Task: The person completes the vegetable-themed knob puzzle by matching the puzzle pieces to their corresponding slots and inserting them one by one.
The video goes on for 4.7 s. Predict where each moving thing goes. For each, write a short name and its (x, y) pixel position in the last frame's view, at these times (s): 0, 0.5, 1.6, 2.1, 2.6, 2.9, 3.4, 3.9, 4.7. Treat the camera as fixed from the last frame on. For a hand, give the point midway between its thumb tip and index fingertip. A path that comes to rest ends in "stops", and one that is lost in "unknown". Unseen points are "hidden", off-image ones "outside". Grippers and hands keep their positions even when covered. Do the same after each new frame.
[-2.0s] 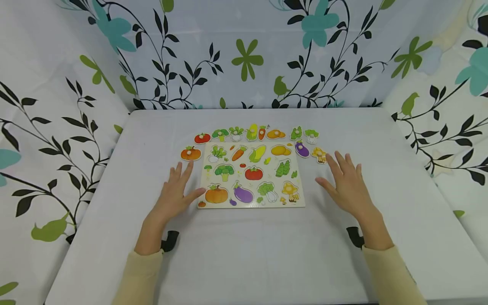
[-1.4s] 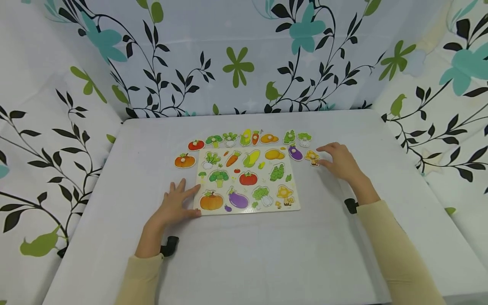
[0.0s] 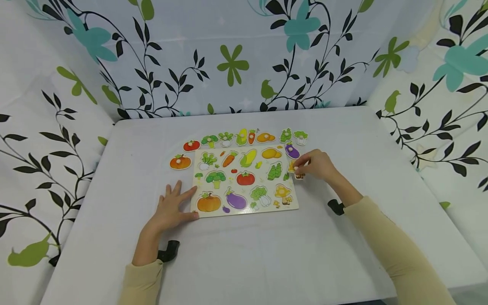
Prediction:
yellow mushroom puzzle piece: (296, 169) (284, 194) stops
purple eggplant puzzle piece: (292, 151) (292, 151) (292, 151) (291, 150) (290, 150) (262, 172) (235, 199) stops
right hand: (290, 169) (278, 193) (288, 148) (286, 150) (284, 149) (256, 171) (229, 198) (228, 202) (290, 134)

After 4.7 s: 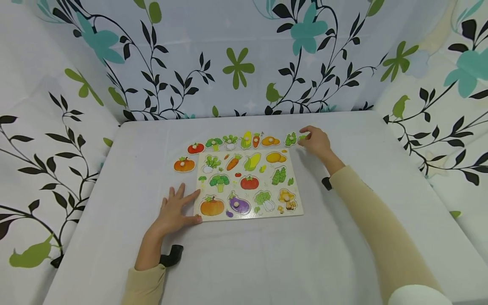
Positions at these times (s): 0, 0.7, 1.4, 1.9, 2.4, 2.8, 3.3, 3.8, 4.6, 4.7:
green and white cabbage puzzle piece: (304, 139) (305, 141) (293, 153) (265, 198) stops
green pea pod puzzle piece: (291, 139) (291, 139) (291, 139) (291, 139) (291, 139) (291, 139) (291, 139) (289, 140) (281, 157) (279, 166)
right hand: (295, 138) (301, 142) (289, 152) (262, 197) (259, 204) (258, 202) (286, 137) (286, 140) (280, 154) (277, 163)

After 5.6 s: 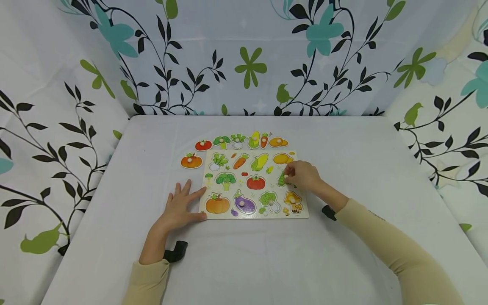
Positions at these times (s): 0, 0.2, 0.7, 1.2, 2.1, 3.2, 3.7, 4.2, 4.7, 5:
orange-brown potato puzzle piece: (278, 142) (278, 142) (278, 142) (276, 142) (282, 153) (282, 157) stops
orange carrot puzzle piece: (264, 141) (264, 141) (264, 141) (264, 141) (264, 141) (264, 141) (264, 141) (264, 142) (252, 145) (239, 161)
right hand: (281, 179) (280, 173) (276, 140) (274, 142) (279, 152) (276, 153) (262, 138) (259, 142) (249, 145) (235, 159)

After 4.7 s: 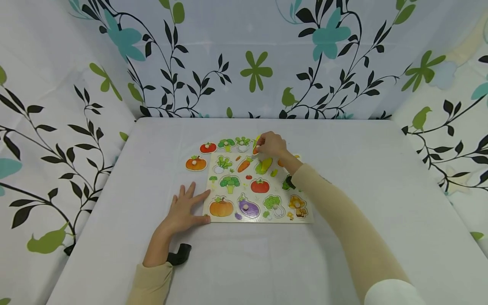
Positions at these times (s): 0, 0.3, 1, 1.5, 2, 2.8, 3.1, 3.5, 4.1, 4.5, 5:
orange carrot puzzle piece: (257, 148) (243, 164) stops
yellow corn puzzle piece: (258, 141) (258, 141) (258, 141) (258, 141) (258, 145) (260, 161) (260, 165) stops
right hand: (254, 148) (240, 162) (239, 166) (248, 144) (254, 143) (258, 158) (259, 164) (259, 166) (258, 158) (272, 161) (298, 188)

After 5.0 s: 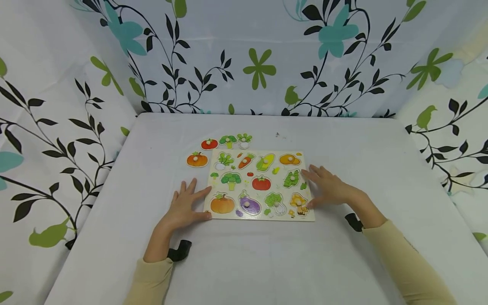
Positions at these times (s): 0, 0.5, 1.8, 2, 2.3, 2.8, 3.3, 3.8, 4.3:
orange pumpkin puzzle piece: (197, 160) (197, 160) (214, 191) (218, 200) (223, 204) stops
left hand: (207, 201) (187, 158) (206, 189) (212, 198) (217, 204) (217, 200) (200, 140) (203, 142) (204, 142)

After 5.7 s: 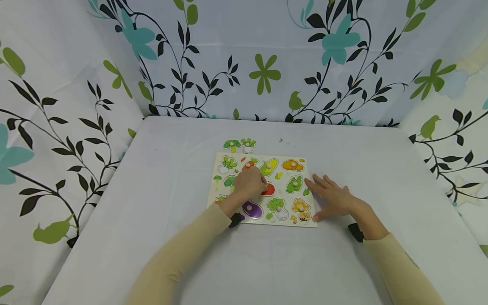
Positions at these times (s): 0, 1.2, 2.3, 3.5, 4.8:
green broccoli puzzle piece: (232, 145) (232, 145) (234, 146) (235, 184) (236, 186)
left hand: (261, 187) (245, 164) (228, 144) (231, 183) (242, 142)

